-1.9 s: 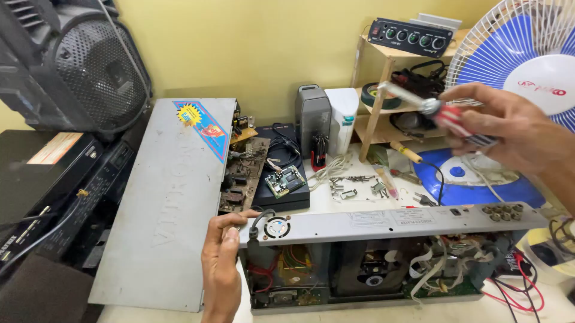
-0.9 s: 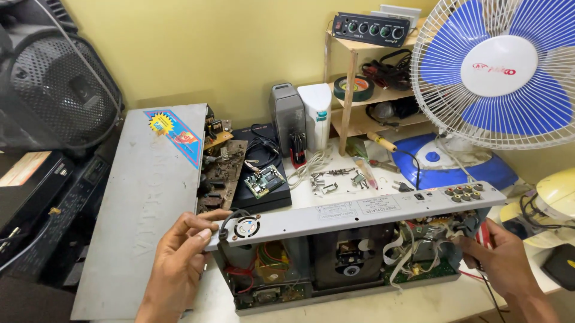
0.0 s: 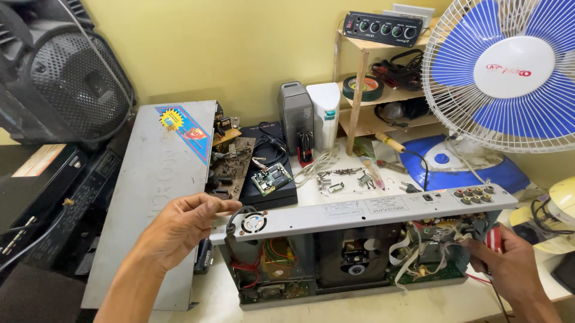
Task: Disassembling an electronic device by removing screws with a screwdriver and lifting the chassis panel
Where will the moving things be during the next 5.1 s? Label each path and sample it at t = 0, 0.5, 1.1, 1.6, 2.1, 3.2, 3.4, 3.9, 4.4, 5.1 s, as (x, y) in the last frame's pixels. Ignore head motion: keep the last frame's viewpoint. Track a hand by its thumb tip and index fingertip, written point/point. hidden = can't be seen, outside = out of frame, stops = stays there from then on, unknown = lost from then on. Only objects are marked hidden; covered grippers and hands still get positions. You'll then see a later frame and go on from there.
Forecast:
red and white handled screwdriver: (493, 240) (492, 241) (495, 244) (492, 247) (494, 244) (457, 211) (454, 210) (434, 204) (433, 204) (444, 219)
open DVD player chassis: (358, 249) (355, 250) (359, 248) (355, 247) (351, 247) (343, 240) (344, 247) (342, 256) (344, 255) (350, 263)
left hand: (214, 204)/(220, 212) (267, 165)/(266, 179) (320, 164)/(319, 161) (335, 144)/(339, 143) (328, 149)/(326, 143) (300, 207)/(280, 198) (298, 219)/(278, 209) (291, 238)/(274, 226) (288, 218)/(266, 237) (294, 227)/(278, 237)
right hand: (463, 241)/(483, 249) (462, 243)/(482, 250) (465, 246)/(479, 249) (463, 246)/(478, 252) (463, 245)/(480, 250) (435, 214)/(437, 218) (432, 216)/(431, 217) (417, 214)/(425, 217) (418, 215)/(424, 200) (427, 229)/(435, 211)

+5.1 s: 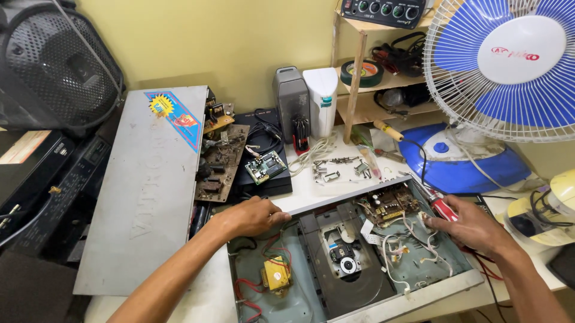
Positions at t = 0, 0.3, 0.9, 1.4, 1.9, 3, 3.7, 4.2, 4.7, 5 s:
red and white handled screwdriver: (443, 209) (443, 210) (444, 213) (444, 214) (448, 209) (467, 189) (464, 216) (450, 173) (441, 190) (439, 199)
open DVD player chassis: (346, 253) (347, 255) (351, 260) (349, 258) (356, 259) (380, 256) (351, 234) (318, 231) (331, 243) (336, 250)
left hand: (289, 216)/(273, 226) (289, 220)/(272, 231) (258, 246)/(270, 229) outside/(250, 308) outside/(249, 309) (241, 310)/(246, 316) (238, 276)/(229, 265) (174, 223)/(196, 235) (204, 232)/(218, 233) (226, 246)/(236, 242)
right hand: (426, 220)/(434, 201) (427, 219)/(438, 200) (428, 221)/(438, 203) (428, 219)/(446, 199) (430, 217)/(447, 195) (467, 202)/(442, 197) (450, 206)/(447, 197) (428, 184)/(429, 181) (421, 200)/(429, 204) (418, 209)/(429, 214)

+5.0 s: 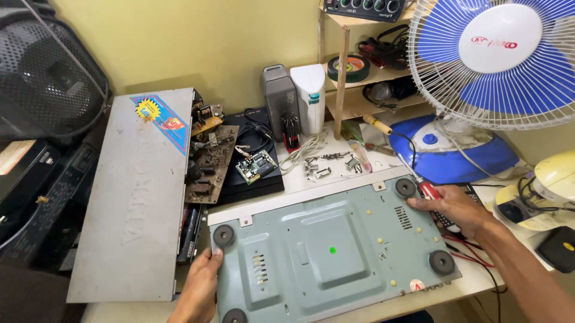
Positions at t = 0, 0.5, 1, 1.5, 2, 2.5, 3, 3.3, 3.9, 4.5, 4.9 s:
red and white handled screwdriver: (429, 191) (433, 192) (437, 191) (418, 189) (416, 188) (425, 208) (426, 228) (427, 234) (429, 241) (419, 254) (425, 268)
left hand: (219, 248)/(229, 244) (236, 268)/(224, 235) (231, 273)/(228, 226) (224, 277)/(205, 241) (238, 268)/(218, 228) (337, 251)/(337, 221) (398, 260)/(402, 253) (407, 266)/(406, 263) (408, 275)/(406, 272) (406, 277)/(406, 272) (406, 280)/(405, 278)
right hand: (409, 202)/(420, 206) (414, 202)/(432, 206) (416, 201)/(436, 205) (399, 200)/(399, 199) (398, 196)/(400, 198) (422, 209)/(424, 212) (429, 210)/(433, 196) (430, 202)/(428, 199) (437, 206)/(421, 224) (413, 221)/(410, 232) (426, 224)/(430, 260)

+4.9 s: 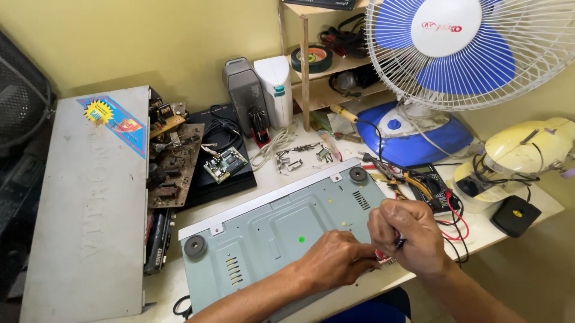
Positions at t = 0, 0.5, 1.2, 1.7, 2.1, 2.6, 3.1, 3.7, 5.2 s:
red and white handled screwdriver: (388, 249) (387, 243) (384, 251) (382, 258) (379, 260) (386, 263) (377, 265) (376, 267) (377, 258)
right hand: (386, 207)/(392, 241) (387, 193)/(393, 228) (416, 241)/(431, 257) (416, 249)/(440, 266) (410, 253)/(437, 266) (437, 276)/(440, 275) (396, 263)/(429, 273) (398, 258)/(418, 265) (390, 201)/(400, 246)

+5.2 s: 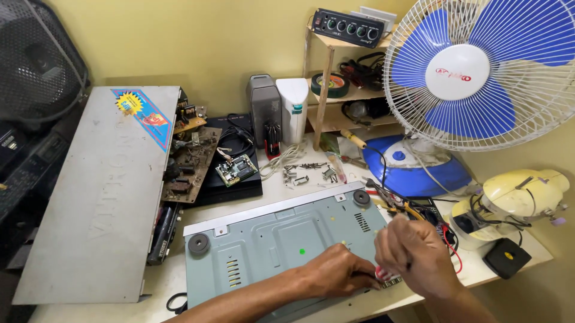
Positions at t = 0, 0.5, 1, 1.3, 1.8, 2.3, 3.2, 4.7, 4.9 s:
left hand: (377, 285)/(382, 282) (380, 286)/(378, 281) (377, 287)/(378, 282) (371, 278)/(380, 279) (377, 284)/(371, 284) (378, 284)/(375, 282) (376, 287)/(373, 284) (374, 290)/(369, 284) (374, 287)/(366, 282)
right hand: (399, 219)/(404, 263) (395, 230)/(402, 269) (387, 248)/(413, 275) (375, 226)/(392, 251) (358, 244)/(372, 246) (421, 253)/(391, 278) (407, 257)/(390, 281) (376, 256)/(391, 244) (414, 267)/(393, 277)

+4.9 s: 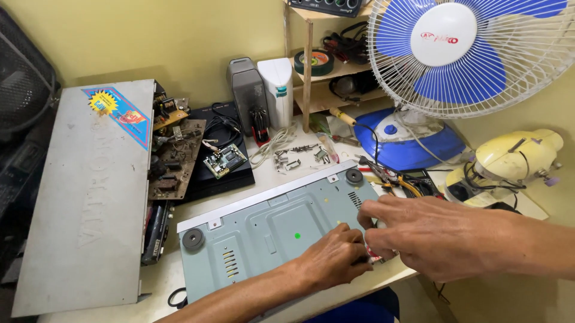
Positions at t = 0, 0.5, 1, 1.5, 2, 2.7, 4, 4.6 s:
red and white handled screwdriver: (373, 251) (381, 239) (374, 170) (378, 175) (344, 200) (260, 288) (254, 294) hidden
left hand: (371, 266)/(364, 262) (374, 261)/(359, 261) (325, 181)/(324, 178) (305, 155)/(308, 141) (258, 231)/(264, 222) outside/(253, 305) (267, 317)/(262, 306) (266, 315)/(262, 313)
right hand: (407, 245)/(387, 255) (372, 243)/(372, 224) (373, 179)/(386, 159) (388, 173)/(397, 165) (353, 196)/(357, 187) (249, 306)/(247, 279) (244, 310)/(241, 289) (270, 311)/outside

